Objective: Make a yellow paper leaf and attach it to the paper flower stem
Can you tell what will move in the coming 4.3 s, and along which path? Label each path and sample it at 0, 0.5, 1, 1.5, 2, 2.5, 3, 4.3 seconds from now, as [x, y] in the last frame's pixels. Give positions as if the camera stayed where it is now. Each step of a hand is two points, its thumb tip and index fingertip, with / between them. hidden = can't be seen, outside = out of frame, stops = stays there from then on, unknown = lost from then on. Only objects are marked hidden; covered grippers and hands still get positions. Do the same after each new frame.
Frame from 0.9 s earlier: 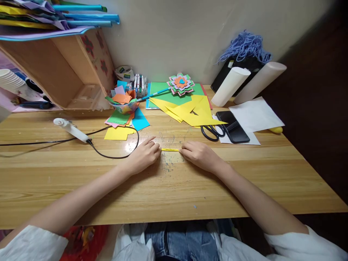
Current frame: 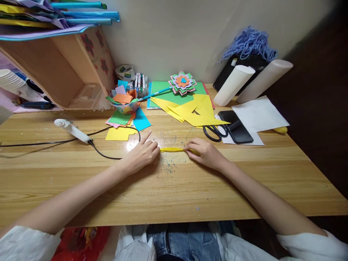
pleated yellow paper leaf: [172, 150] [174, 149] [174, 149] [174, 150] [173, 150] [174, 151] [185, 150] [185, 150]
left hand: [154, 150]/[155, 152] [154, 149]/[154, 151] [152, 150]/[153, 151] [148, 149]/[148, 152] [142, 151]/[142, 155] [140, 157]/[141, 160] [180, 152]/[182, 150] [179, 157]/[181, 153]
right hand: [188, 151]/[184, 152] [193, 151]/[190, 151] [197, 153]/[193, 154] [204, 152]/[203, 153] [207, 154]/[205, 157] [211, 155]/[210, 157] [204, 147]/[201, 150] [215, 155]/[209, 152]

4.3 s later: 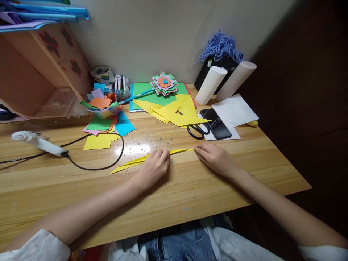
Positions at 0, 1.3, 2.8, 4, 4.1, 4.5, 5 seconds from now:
pleated yellow paper leaf: [171, 152] [151, 156] [150, 155] [153, 153] [153, 153] [158, 148] [163, 86]
left hand: [165, 160]/[167, 156] [147, 159]/[147, 158] [154, 156]/[154, 156] [152, 159]/[153, 150] [152, 160]/[153, 150] [130, 147]/[132, 144] [115, 165]/[110, 148]
right hand: [199, 153]/[193, 151] [157, 157]/[154, 156] [156, 156]/[152, 157] [160, 154]/[158, 155] [160, 154]/[158, 155] [166, 147]/[162, 147] [163, 96]/[162, 99]

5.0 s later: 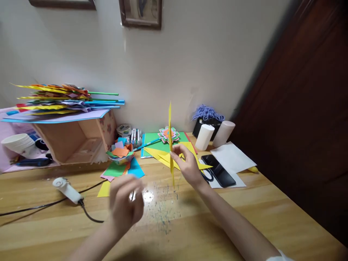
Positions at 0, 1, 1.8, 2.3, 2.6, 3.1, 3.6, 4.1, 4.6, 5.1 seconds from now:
pleated yellow paper leaf: [171, 147] [153, 156] [149, 163] [150, 161] [154, 160] [153, 160] [154, 159] [149, 156] [154, 156] [152, 160]
left hand: [141, 210]/[143, 196] [154, 159]/[156, 155] [148, 166]/[151, 167] [148, 162]/[152, 161] [150, 163]/[153, 161] [150, 164]/[152, 159] [154, 159]/[155, 162] [147, 156]/[149, 157] [153, 157]/[156, 157] [150, 159]/[151, 158]
right hand: [172, 154]/[171, 155] [159, 159]/[159, 157] [157, 167]/[152, 166] [158, 164]/[152, 163] [161, 159]/[156, 160] [160, 158]/[157, 159] [163, 161]/[154, 159] [154, 161]/[158, 154] [156, 159]/[158, 155] [155, 164]/[156, 159]

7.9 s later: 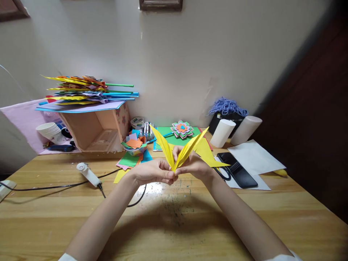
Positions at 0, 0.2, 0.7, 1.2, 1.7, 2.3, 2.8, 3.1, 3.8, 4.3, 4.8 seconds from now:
pleated yellow paper leaf: [174, 169] [175, 172] [177, 167] [179, 163] [171, 164] [166, 160] [164, 154] [161, 157] [160, 164] [158, 167] [158, 168]
left hand: [175, 177]/[175, 177] [176, 181]/[177, 182] [179, 175]/[177, 180] [180, 167]/[179, 174] [169, 155]/[171, 152] [164, 144]/[162, 146] [173, 153]/[169, 149] [175, 154]/[169, 153] [172, 149]/[169, 151] [167, 148]/[165, 149] [168, 151]/[166, 149]
right hand: [176, 176]/[177, 161] [177, 178]/[177, 162] [179, 174]/[178, 159] [181, 171]/[174, 163] [170, 174]/[167, 169] [165, 166]/[161, 161] [163, 166]/[157, 158] [161, 169]/[157, 164] [156, 172]/[157, 172] [156, 175]/[156, 175] [155, 177]/[157, 178]

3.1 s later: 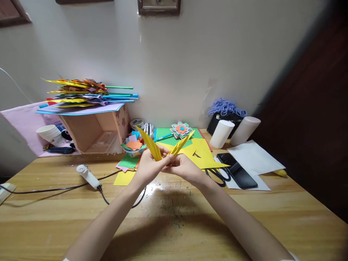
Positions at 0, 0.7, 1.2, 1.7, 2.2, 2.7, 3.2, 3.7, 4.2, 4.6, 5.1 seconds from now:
pleated yellow paper leaf: [161, 159] [160, 166] [157, 169] [158, 170] [181, 142] [211, 124] [215, 119] [222, 107] [168, 121] [174, 119] [169, 116]
paper flower with blue stem: [181, 130] [181, 130] [181, 130] [181, 130] [181, 130] [181, 128] [185, 122] [195, 107] [197, 110] [200, 105] [196, 105]
left hand: [174, 156]/[168, 154] [172, 151]/[168, 153] [167, 150]/[164, 151] [167, 152]/[165, 150] [156, 138]/[162, 140] [170, 134]/[168, 131] unknown
right hand: [160, 170]/[156, 165] [155, 174]/[156, 173] [156, 177]/[156, 176] [155, 179]/[156, 180] [176, 148]/[174, 145] [209, 127]/[205, 126] [213, 122]/[208, 122] [192, 136]/[186, 137] [190, 140]/[182, 139] [195, 130]/[189, 136] [194, 128]/[189, 133]

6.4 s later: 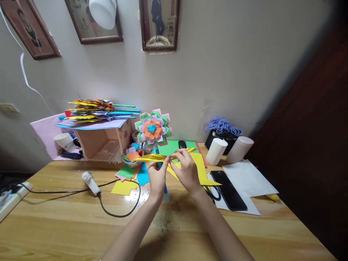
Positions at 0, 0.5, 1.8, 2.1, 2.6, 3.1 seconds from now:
pleated yellow paper leaf: [169, 158] [168, 155] [175, 156] [178, 152] [185, 149] [192, 148]
paper flower with blue stem: [153, 129] hidden [134, 126] [173, 132] [172, 134] [141, 126]
right hand: [172, 160]/[171, 158] [171, 155]/[168, 154] [173, 156]/[173, 160] [175, 153]/[174, 157] [180, 150]/[179, 155] [192, 146]/[192, 151]

